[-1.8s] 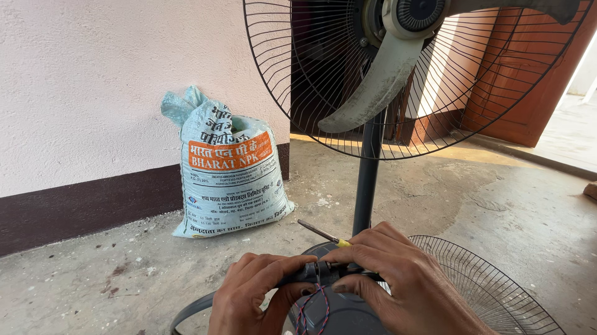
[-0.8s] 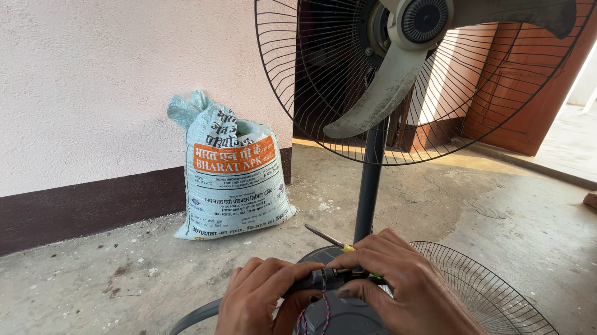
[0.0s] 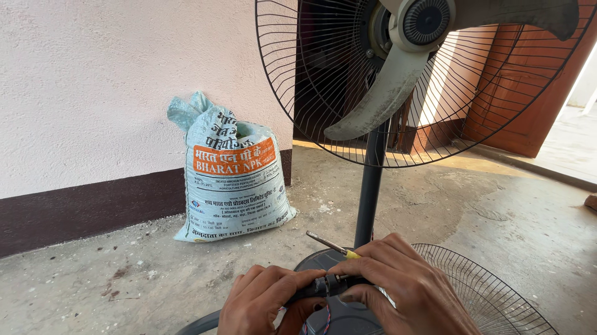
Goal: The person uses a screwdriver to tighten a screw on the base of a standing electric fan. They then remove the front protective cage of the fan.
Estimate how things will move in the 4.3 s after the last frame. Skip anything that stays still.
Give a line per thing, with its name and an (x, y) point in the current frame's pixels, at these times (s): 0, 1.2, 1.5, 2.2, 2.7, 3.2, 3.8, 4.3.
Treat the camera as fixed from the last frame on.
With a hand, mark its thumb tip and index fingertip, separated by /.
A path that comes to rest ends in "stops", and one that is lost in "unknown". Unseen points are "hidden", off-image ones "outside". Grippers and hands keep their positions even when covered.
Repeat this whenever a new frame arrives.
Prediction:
green and yellow screwdriver: (351, 255) (351, 257) (354, 257) (357, 267) (360, 269) (358, 274) (355, 265) (360, 265)
gray plastic fan guard rim ring: (328, 285) (327, 284) (331, 282) (332, 292) (337, 298) stops
left hand: (321, 305)/(315, 275) (321, 301)/(314, 274) (327, 301)/(326, 263) (329, 305)/(330, 272) (333, 312)/(326, 290) (334, 295)/(327, 296) (326, 304)/(330, 283) (333, 308)/(332, 286)
right hand: (348, 300)/(339, 273) (343, 295)/(341, 271) (341, 298)/(335, 273) (346, 302)/(345, 287) (352, 302)/(351, 293) (353, 296)/(350, 291) (352, 307)/(345, 283) (358, 303)/(355, 294)

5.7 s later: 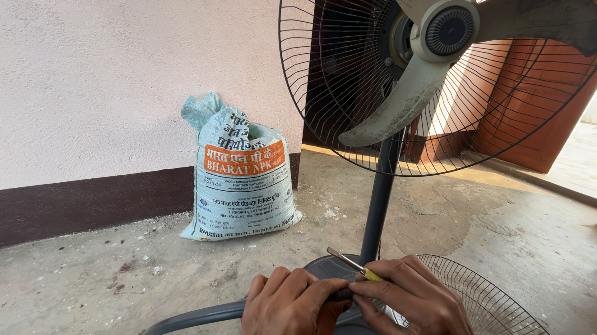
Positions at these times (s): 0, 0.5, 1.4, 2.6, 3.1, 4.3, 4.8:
right hand: (358, 298)/(357, 288) (359, 300)/(356, 290) (361, 302)/(362, 293) (368, 308)/(362, 294) (368, 304)/(361, 286) (372, 312)/(370, 295) (372, 310)/(363, 288)

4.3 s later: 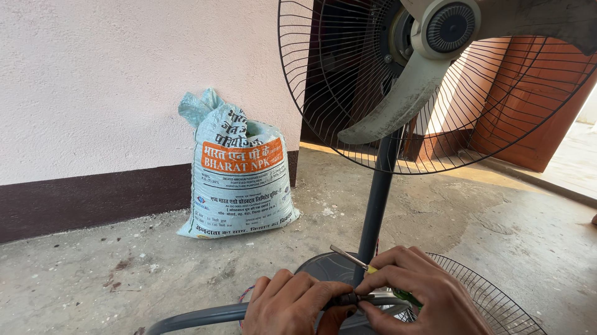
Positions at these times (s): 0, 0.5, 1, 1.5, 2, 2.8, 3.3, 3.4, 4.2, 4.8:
right hand: (369, 312)/(367, 295) (369, 309)/(360, 287) (368, 311)/(365, 297) (367, 310)/(361, 296) (367, 310)/(366, 293) (366, 308)/(364, 294) (364, 312)/(365, 294) (364, 312)/(365, 297) (365, 313)/(366, 302) (357, 298)/(361, 290)

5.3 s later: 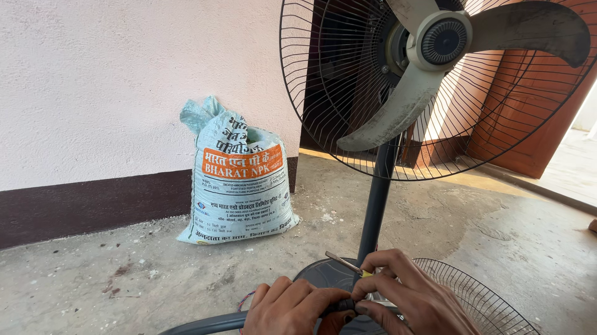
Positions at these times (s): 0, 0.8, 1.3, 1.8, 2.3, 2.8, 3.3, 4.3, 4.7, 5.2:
green and yellow screwdriver: (366, 274) (365, 275) (361, 276) (364, 275) (379, 290) (374, 283) (373, 272) (394, 260) (374, 250) (369, 239)
gray plastic fan guard rim ring: (344, 304) (346, 307) (343, 309) (347, 308) (347, 309) (343, 306) (345, 305) (359, 301) (345, 290) (340, 278)
left hand: (344, 319)/(338, 300) (346, 317)/(340, 296) (343, 318)/(332, 300) (347, 311)/(337, 301) (343, 314)/(338, 300) (344, 313)/(332, 303) (345, 316)/(334, 304) (359, 307)/(352, 285) (344, 289)/(340, 277) (341, 287)/(334, 271)
right hand: (361, 309)/(363, 296) (363, 305)/(362, 301) (362, 309)/(362, 298) (368, 307)/(370, 303) (369, 320)/(368, 306) (364, 317)/(367, 302) (366, 310)/(366, 297) (394, 296)/(386, 282) (375, 288)/(372, 278) (364, 281)/(363, 268)

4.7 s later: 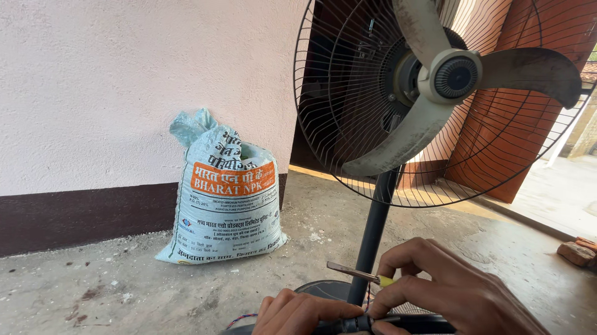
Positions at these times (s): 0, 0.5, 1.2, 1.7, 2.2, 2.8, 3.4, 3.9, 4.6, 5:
green and yellow screwdriver: (384, 281) (379, 269) (372, 261) (386, 260) (398, 252) (411, 274) (409, 266) (394, 260) (407, 261) (409, 265)
gray plastic fan guard rim ring: (355, 324) (350, 310) (349, 299) (362, 299) (373, 289) (371, 299) (362, 282) (348, 275) (357, 277) (358, 279)
left hand: (355, 323)/(349, 310) (352, 321)/(342, 302) (355, 314)/(345, 295) (369, 311)/(359, 290) (378, 303)/(364, 281) (371, 309)/(366, 288) (360, 292)/(350, 273) (348, 284)/(337, 267) (357, 286)/(347, 270) (360, 289)/(350, 269)
right hand: (388, 323)/(382, 311) (375, 315)/(374, 300) (374, 310)/(377, 294) (386, 314)/(388, 292) (395, 302)/(403, 290) (394, 311)/(399, 294) (384, 297)/(386, 283) (368, 285)/(375, 274) (378, 281)/(379, 270) (380, 292)/(383, 275)

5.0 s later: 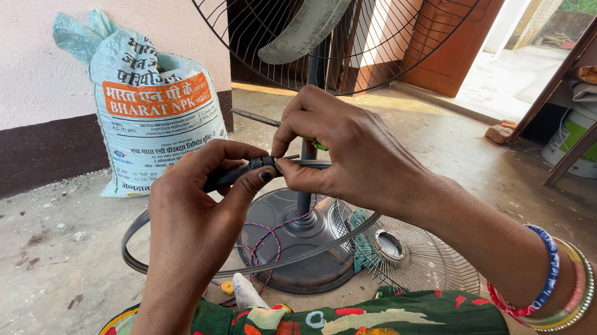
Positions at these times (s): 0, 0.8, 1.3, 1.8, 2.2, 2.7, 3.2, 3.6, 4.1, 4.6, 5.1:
green and yellow screwdriver: (312, 140) (296, 110) (326, 116) (351, 93) outside outside outside outside outside outside outside
gray plastic fan guard rim ring: (261, 163) (268, 146) (274, 130) (286, 107) outside outside outside outside outside outside outside
left hand: (265, 173)/(255, 156) (276, 158)/(264, 139) (279, 145)/(266, 129) (290, 123)/(275, 97) (296, 8)/outside outside outside outside outside outside outside
right hand: (284, 172)/(287, 154) (291, 160)/(297, 138) (294, 139)/(296, 128) (312, 125)/(318, 98) (315, 11)/outside outside outside outside outside outside outside

